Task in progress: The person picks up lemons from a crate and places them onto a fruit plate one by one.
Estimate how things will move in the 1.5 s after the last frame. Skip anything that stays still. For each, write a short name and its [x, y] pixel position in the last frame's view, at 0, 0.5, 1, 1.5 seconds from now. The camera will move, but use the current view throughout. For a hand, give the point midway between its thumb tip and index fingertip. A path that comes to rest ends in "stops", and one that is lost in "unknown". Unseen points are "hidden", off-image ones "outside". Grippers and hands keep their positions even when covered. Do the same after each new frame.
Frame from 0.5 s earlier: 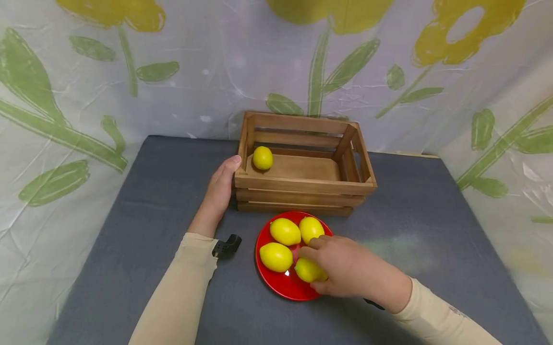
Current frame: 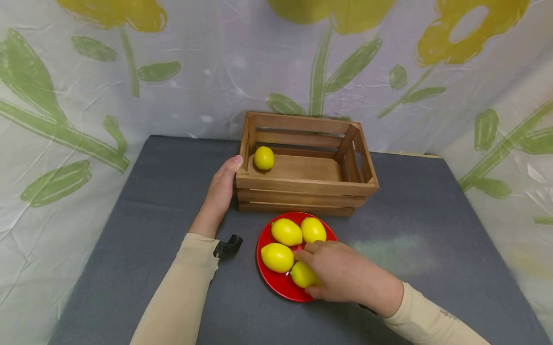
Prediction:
right hand: [296, 273] [294, 274] [298, 266] [298, 222]

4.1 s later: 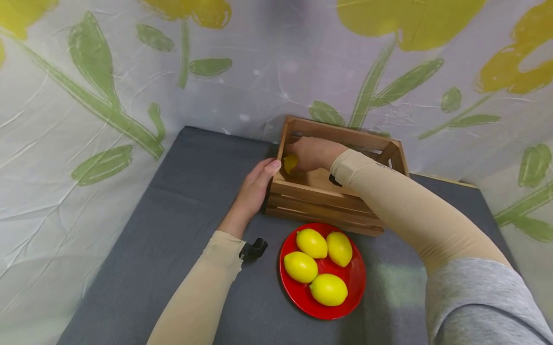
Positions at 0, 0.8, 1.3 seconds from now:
yellow lemon: [292, 164] [297, 168] [317, 168]
right hand: [284, 166] [286, 170] [306, 172]

